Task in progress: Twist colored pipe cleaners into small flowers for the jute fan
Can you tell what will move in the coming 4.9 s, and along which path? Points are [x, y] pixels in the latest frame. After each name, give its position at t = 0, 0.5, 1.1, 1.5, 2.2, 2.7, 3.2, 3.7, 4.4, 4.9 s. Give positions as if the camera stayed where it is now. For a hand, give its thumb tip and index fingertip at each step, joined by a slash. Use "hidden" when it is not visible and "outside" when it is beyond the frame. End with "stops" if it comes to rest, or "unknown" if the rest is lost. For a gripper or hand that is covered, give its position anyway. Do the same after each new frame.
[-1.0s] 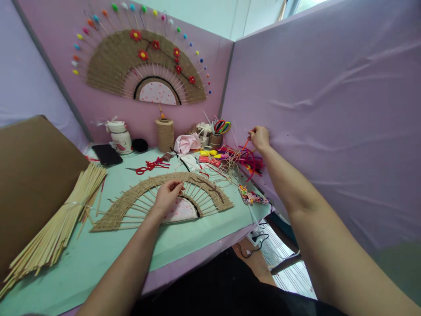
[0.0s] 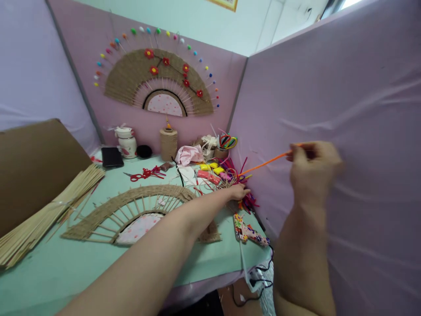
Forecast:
orange pipe cleaner: [271, 161] [153, 149] [129, 168] [135, 180] [140, 194] [136, 202] [152, 196] stops
right hand: [293, 146]/[291, 152] [219, 162]/[218, 167] [156, 190]/[157, 191] [160, 190]/[162, 190] [160, 192]/[158, 188] [151, 198]/[155, 197] [151, 198]/[153, 197] [151, 197]/[155, 195] [149, 200]/[150, 198] [152, 197]/[149, 195]

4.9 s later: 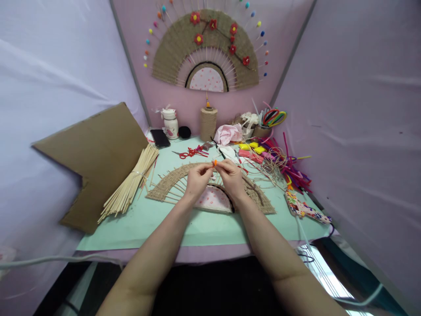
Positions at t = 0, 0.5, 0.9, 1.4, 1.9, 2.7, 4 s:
orange pipe cleaner: [214, 163] [211, 164] [211, 166] [212, 166] [212, 164] [196, 196] [206, 206]
left hand: [214, 168]/[215, 169] [212, 167]/[212, 169] [213, 167]/[213, 172] [212, 165]/[211, 170] [211, 163]/[210, 165] [216, 177]/[212, 177] [215, 173]/[214, 176]
right hand: [215, 166]/[212, 165] [214, 168]/[208, 167] [215, 171]/[211, 172] [213, 170]/[216, 165] [220, 165]/[218, 162] [219, 175]/[217, 175] [217, 170]/[217, 172]

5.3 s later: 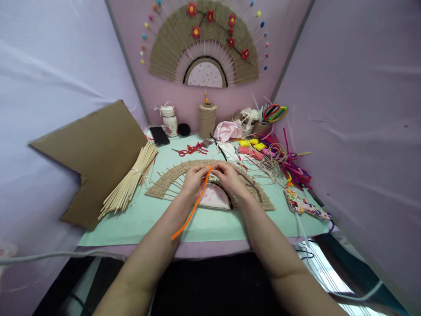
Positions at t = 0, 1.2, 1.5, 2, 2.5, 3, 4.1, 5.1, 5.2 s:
orange pipe cleaner: [199, 200] [222, 197] [227, 195] [230, 201] [233, 204] [232, 203] [209, 192] [200, 199] [200, 199]

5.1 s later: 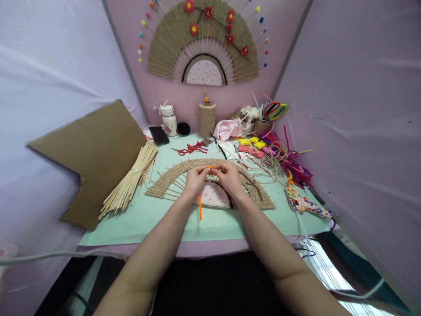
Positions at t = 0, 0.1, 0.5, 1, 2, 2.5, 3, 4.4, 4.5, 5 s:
orange pipe cleaner: [199, 198] [200, 199] [199, 200] [196, 198] [193, 187] [203, 202] [203, 202] [215, 192] [214, 191] [220, 185]
left hand: [211, 168]/[213, 172] [210, 169]/[212, 172] [210, 171]/[212, 175] [213, 173]/[212, 180] [212, 175]/[208, 177] [212, 170]/[214, 175] [215, 171]/[216, 176] [214, 168]/[208, 165] [211, 166]/[206, 164] [213, 168]/[211, 168]
right hand: [213, 169]/[213, 171] [212, 169]/[212, 169] [213, 171]/[211, 171] [215, 172]/[212, 172] [213, 170]/[210, 172] [215, 167]/[214, 169] [216, 167]/[216, 171] [217, 166]/[214, 164] [218, 165]/[216, 163] [214, 167]/[215, 168]

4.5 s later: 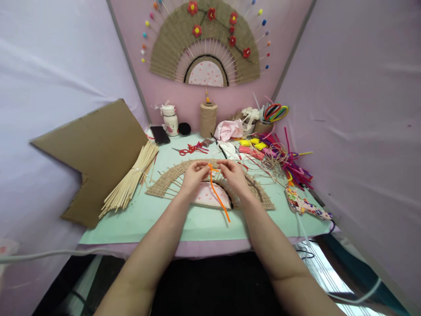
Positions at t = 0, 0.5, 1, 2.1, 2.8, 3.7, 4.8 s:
orange pipe cleaner: [214, 191] [221, 185] [224, 188] [212, 176] [215, 166] [203, 162] [206, 168]
left hand: [212, 166]/[207, 165] [214, 169]/[212, 168] [208, 167]/[206, 169] [213, 174]/[209, 175] [217, 170]/[214, 168] [215, 168]/[212, 168] [212, 168]/[210, 168]
right hand: [219, 165]/[217, 163] [216, 168]/[216, 168] [212, 174]/[211, 175] [215, 171]/[214, 173] [218, 167]/[215, 167] [217, 168]/[217, 171] [217, 171]/[210, 167]

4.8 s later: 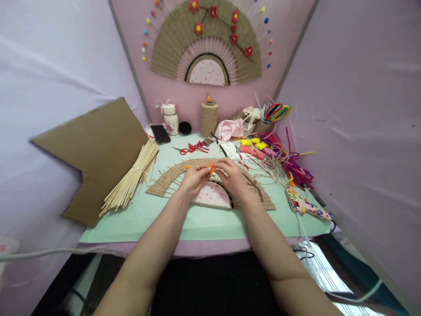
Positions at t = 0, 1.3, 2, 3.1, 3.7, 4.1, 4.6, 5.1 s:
orange pipe cleaner: [207, 168] [209, 159] [202, 159] [207, 157] [226, 159] [224, 162] [227, 164] [223, 162]
right hand: [217, 170]/[211, 167] [217, 169]/[219, 173] [216, 167]/[216, 171] [220, 164]/[219, 169] [218, 168]/[217, 169] stops

